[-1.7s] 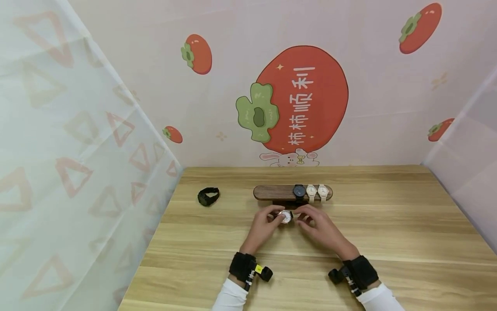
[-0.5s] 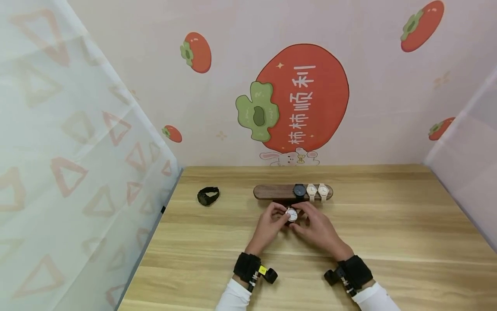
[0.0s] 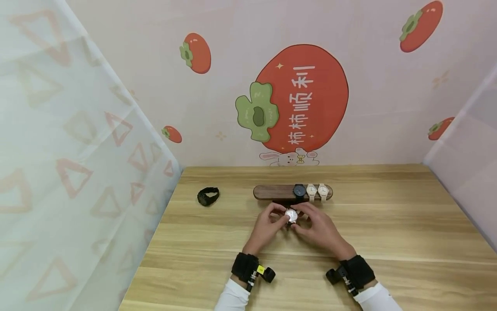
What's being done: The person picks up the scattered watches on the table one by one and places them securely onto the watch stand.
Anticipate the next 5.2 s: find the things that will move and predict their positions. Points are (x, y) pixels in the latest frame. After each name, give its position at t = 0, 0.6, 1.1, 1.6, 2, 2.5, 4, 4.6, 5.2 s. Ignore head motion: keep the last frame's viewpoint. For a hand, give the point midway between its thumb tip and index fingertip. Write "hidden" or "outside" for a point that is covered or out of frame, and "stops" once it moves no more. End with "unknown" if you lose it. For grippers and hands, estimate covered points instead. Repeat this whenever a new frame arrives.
white-faced watch with dark strap: (291, 216) (291, 217) (291, 217) (289, 216) (288, 215) (284, 212) (257, 204) (252, 197) (252, 193)
left hand: (285, 215) (287, 217) (289, 218) (288, 217) (286, 216) (281, 214) (254, 204) (248, 198) (249, 193)
right hand: (289, 218) (289, 218) (290, 219) (297, 215) (319, 195) (326, 191) stops

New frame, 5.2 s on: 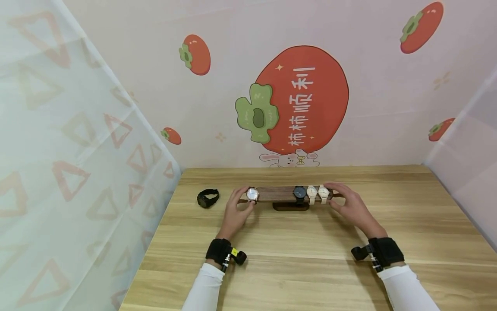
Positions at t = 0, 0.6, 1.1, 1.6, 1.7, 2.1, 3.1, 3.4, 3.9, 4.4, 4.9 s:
white-faced watch with dark strap: (252, 194) (256, 194) (257, 193) (257, 193) (258, 193) (259, 193) (269, 193) (268, 192) (269, 192) (274, 192) (279, 192)
left hand: (249, 195) (252, 195) (254, 194) (253, 194) (254, 194) (255, 194) (265, 194) (265, 195) (265, 195) (270, 196) (275, 195)

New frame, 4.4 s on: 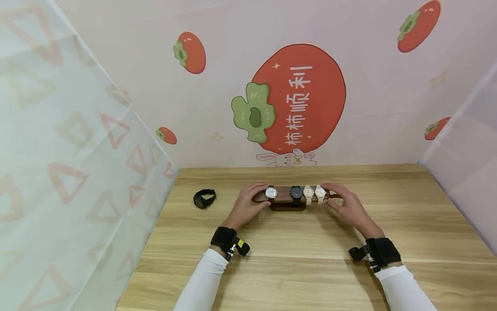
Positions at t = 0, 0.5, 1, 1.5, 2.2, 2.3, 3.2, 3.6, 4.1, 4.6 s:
white-faced watch with dark strap: (271, 193) (276, 193) (279, 193) stops
left hand: (267, 196) (272, 195) (275, 195) (277, 196) (279, 195) (279, 196) (258, 196) (239, 197) (209, 197) (201, 202)
right hand: (320, 194) (320, 194) (320, 194) (320, 194) (320, 194) (320, 193) (322, 195) (323, 198) (322, 209) (319, 212)

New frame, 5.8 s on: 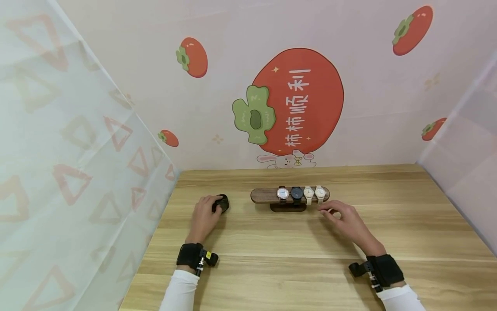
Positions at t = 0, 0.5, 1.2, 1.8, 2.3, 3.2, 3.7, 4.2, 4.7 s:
black digital sports watch: (221, 204) (229, 209) (248, 216) (265, 219) (281, 221) (289, 222) (290, 220) (293, 214) (291, 213)
left hand: (217, 202) (224, 204) (243, 210) (261, 215) (276, 215) (283, 214) stops
right hand: (316, 212) (313, 214) (304, 216) (291, 220) (286, 221) (285, 222) (287, 223) (292, 215) (293, 216)

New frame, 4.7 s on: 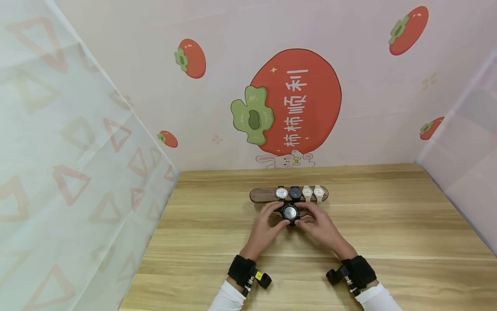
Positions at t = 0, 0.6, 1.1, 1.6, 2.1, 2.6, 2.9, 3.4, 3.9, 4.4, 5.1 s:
black digital sports watch: (290, 213) (290, 214) (291, 215) (289, 216) (280, 216) (271, 213) (267, 214) (260, 211) (254, 209) (248, 205) (248, 200)
left hand: (284, 213) (286, 215) (287, 216) (287, 217) (278, 216) (269, 214) (264, 214) (257, 213) (251, 210) (245, 206) (245, 200)
right hand: (291, 215) (292, 217) (293, 218) (291, 219) (303, 209) (323, 194) stops

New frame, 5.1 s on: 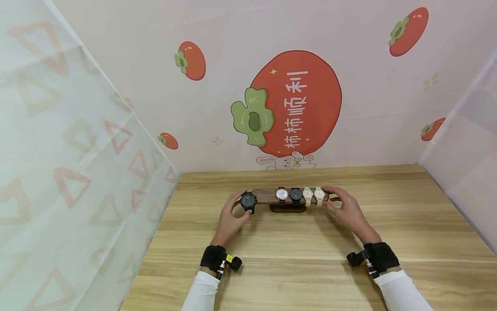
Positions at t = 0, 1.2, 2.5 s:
black digital sports watch: (248, 201) (253, 196) (263, 195)
left hand: (245, 202) (250, 197) (260, 196)

